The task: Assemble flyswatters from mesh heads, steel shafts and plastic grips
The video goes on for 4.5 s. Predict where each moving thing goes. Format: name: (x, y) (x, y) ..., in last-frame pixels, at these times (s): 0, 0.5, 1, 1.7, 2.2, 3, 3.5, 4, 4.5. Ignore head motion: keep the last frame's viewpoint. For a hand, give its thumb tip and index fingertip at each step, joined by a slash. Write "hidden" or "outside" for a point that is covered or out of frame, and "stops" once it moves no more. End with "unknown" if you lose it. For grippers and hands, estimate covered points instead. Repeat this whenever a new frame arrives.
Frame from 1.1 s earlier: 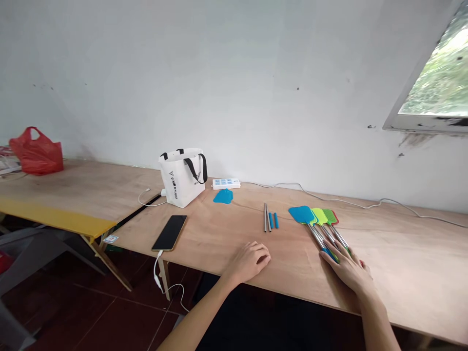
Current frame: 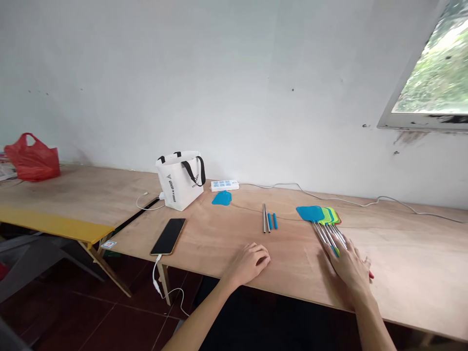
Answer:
blue mesh head: (222, 199) (222, 199) (222, 199) (223, 198) (222, 196) (221, 216) (237, 225) (228, 223) (210, 231)
blue mesh head: hidden hidden hidden hidden hidden (233, 208) (245, 225) (233, 223) (217, 230)
steel shaft: (264, 218) (264, 218) (264, 218) (264, 218) (263, 216) (261, 236) (259, 243) stops
steel shaft: (267, 218) (267, 218) (267, 218) (267, 218) (266, 215) (263, 234) (261, 239) (263, 239) (265, 242)
blue plastic grip: (271, 221) (271, 221) (271, 221) (270, 222) (268, 220) (266, 235) (264, 242) (267, 250) (269, 252)
left hand: (270, 259)/(271, 264) (268, 258)/(269, 252) (263, 242)/(263, 231) (238, 210)/(233, 202) (236, 201)/(230, 195) (237, 221)/(234, 217) (247, 232)/(249, 219) (241, 225)/(242, 219) (224, 233)/(225, 224)
right hand: (329, 243)/(330, 233) (273, 257)/(272, 243) (270, 242)/(273, 227) (269, 221)/(267, 214) (260, 223)/(263, 213) (259, 243)/(256, 229) (258, 249)/(255, 235) (262, 250)/(261, 236) (268, 255)/(266, 241)

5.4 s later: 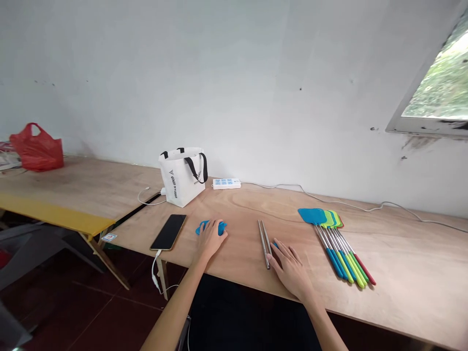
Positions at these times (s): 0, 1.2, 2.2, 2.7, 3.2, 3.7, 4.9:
steel shaft: (263, 245) (256, 241) (250, 244) (254, 246) (252, 249) (250, 253) (252, 243)
steel shaft: (267, 242) (260, 240) (248, 241) (254, 244) (257, 247) (254, 251) (243, 242)
blue plastic grip: (274, 250) (278, 248) (298, 249) (289, 252) (281, 252) (276, 256) (260, 234)
blue plastic grip: (278, 247) hidden (306, 245) (302, 252) (302, 252) (302, 252) (310, 258)
left hand: (222, 230)/(224, 222) (230, 229)/(234, 225) (250, 241)/(246, 242) (254, 245)/(255, 246) (255, 248)/(259, 247) (258, 255)/(263, 252) (253, 243)/(252, 239)
right hand: (269, 256)/(269, 244) (272, 255)/(266, 244) (296, 249)/(299, 247) (287, 251)/(282, 251) (279, 252)/(275, 252) (273, 255)/(270, 259) (304, 258)/(302, 247)

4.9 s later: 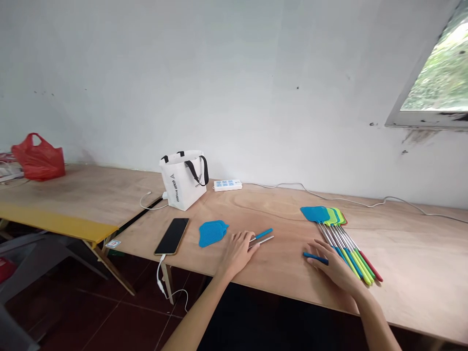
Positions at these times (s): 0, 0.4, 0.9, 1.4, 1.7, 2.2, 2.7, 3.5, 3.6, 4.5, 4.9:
steel shaft: (256, 244) (264, 250) (265, 252) (258, 257) (257, 254) (257, 252) (257, 246) (258, 244) stops
steel shaft: (247, 243) (251, 244) (251, 244) (251, 244) (252, 243) (257, 244) (258, 240) stops
blue plastic grip: (264, 234) (270, 239) (270, 239) (270, 239) (270, 238) (276, 247) (277, 243) (283, 241) stops
blue plastic grip: (315, 257) (300, 255) (297, 251) (286, 259) (287, 256) (283, 256) (280, 250) (286, 247) stops
left hand: (257, 244)/(256, 239) (262, 253)/(260, 253) (263, 253)/(261, 254) (266, 261)/(262, 260) (264, 255)/(261, 245) (262, 253)/(268, 251) (253, 246)/(261, 244) (250, 242)/(255, 240) stops
right hand: (309, 257)/(307, 246) (299, 254)/(294, 252) (295, 251)/(291, 250) (280, 257)/(275, 258) (280, 256)/(273, 255) (280, 255)/(272, 250) (286, 253)/(279, 248) (295, 250)/(287, 245) stops

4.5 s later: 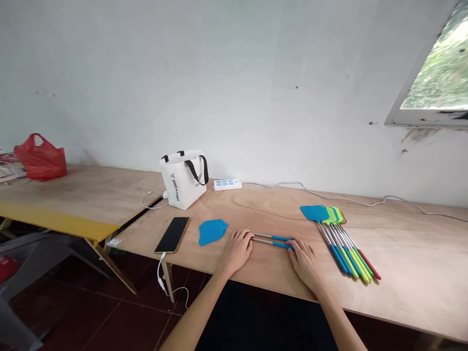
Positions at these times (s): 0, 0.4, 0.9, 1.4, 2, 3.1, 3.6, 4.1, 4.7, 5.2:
blue mesh head: (212, 232) (212, 232) (212, 232) (212, 232) (212, 232) (242, 221) (245, 223) (245, 227) (256, 236) (254, 234)
steel shaft: (257, 240) (258, 240) (258, 241) (258, 242) (259, 245) (281, 238) (282, 242) (282, 249) (289, 258) (288, 255)
steel shaft: (258, 235) (259, 235) (260, 236) (260, 237) (276, 237) stops
blue plastic grip: (282, 245) (283, 245) (283, 245) (284, 245) (288, 247) (320, 267) (325, 273) (332, 283) (326, 282) (327, 277)
left hand: (251, 241)/(256, 240) (251, 241)/(256, 239) (251, 241)/(256, 240) (252, 242)/(258, 242) (238, 231)/(241, 223) (244, 220)/(240, 218) (248, 222)/(244, 219) (248, 229)/(245, 222) (259, 237)/(258, 228) (258, 233)/(254, 231)
right hand: (291, 249)/(285, 244) (292, 249)/(286, 244) (291, 249)/(285, 244) (291, 249)/(285, 244) (288, 250)/(282, 244) (286, 246)/(278, 236) (286, 248)/(276, 235) (283, 253)/(273, 245) (278, 253)/(271, 255) (278, 250)/(270, 244)

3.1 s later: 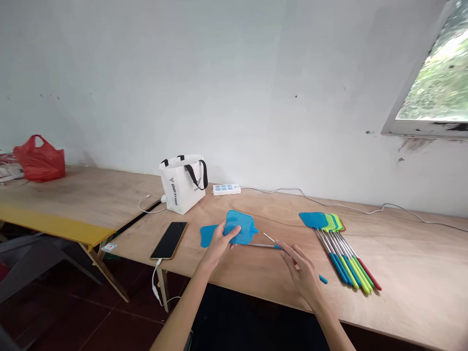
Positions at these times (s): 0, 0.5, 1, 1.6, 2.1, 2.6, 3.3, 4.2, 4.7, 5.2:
blue mesh head: (240, 227) (243, 230) (244, 234) (254, 243) (253, 241) (249, 238) (250, 239) (228, 249) (218, 254) (218, 254)
steel shaft: (279, 246) (280, 249) (280, 257) (288, 267) (287, 264) (282, 259) (283, 262) (264, 262) (252, 261) (252, 261)
steel shaft: (258, 245) (258, 245) (258, 245) (258, 245) (258, 245) (258, 245) (258, 245) (258, 245) (261, 244) (271, 232)
blue plastic grip: (282, 247) (282, 247) (282, 247) (282, 247) (282, 247) (282, 247) (282, 247) (282, 247) (287, 253) (294, 248)
blue plastic grip: (320, 277) (325, 284) (331, 294) (325, 292) (327, 287) (329, 284) (333, 292) (307, 283) (282, 268) (282, 268)
left hand: (242, 227)/(239, 225) (246, 229)/(242, 226) (247, 236)/(244, 229) (257, 245)/(256, 235) (256, 240)/(252, 238) (252, 237)/(248, 235) (252, 238)/(250, 232) unknown
right hand: (285, 254)/(276, 243) (284, 256)/(275, 242) (281, 261)/(272, 253) (277, 261)/(270, 263) (276, 258)/(269, 252) (281, 258)/(274, 254) (279, 261)/(272, 255) (269, 262)/(261, 254) (287, 255)/(284, 251) (295, 251)/(294, 250)

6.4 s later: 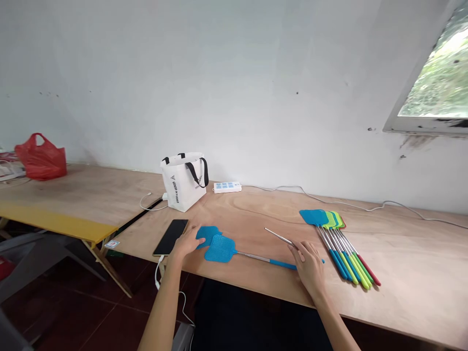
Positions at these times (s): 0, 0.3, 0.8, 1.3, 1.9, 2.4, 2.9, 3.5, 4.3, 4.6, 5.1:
blue mesh head: (208, 235) (208, 237) (200, 235) (216, 216) (247, 231) (249, 233) (252, 235) (221, 236) (234, 232) stops
steel shaft: (279, 236) (280, 235) (287, 233) (298, 238) (288, 244) (286, 246) (288, 249) (250, 243) (260, 238) stops
blue plastic grip: (307, 253) (307, 252) (312, 253) (322, 260) (326, 261) (330, 263) (330, 266) (276, 248) (283, 244) stops
left hand: (203, 238)/(202, 226) (206, 247)/(206, 227) (197, 233)/(191, 226) (219, 215)/(215, 222) (247, 226)/(245, 222) (250, 228)/(248, 225) (255, 233)/(253, 233) (220, 233)/(213, 219) (230, 232)/(233, 228) (230, 233)/(229, 226) (231, 232)/(230, 225)
right hand: (292, 247)/(287, 244) (293, 247)/(287, 244) (298, 247)/(291, 232) (303, 247)/(296, 234) (288, 248)/(281, 241) (288, 250)/(278, 243) (283, 251)/(274, 244) (288, 252)/(282, 249) (292, 253)/(286, 250) (288, 254)/(289, 254) (289, 255)/(292, 258)

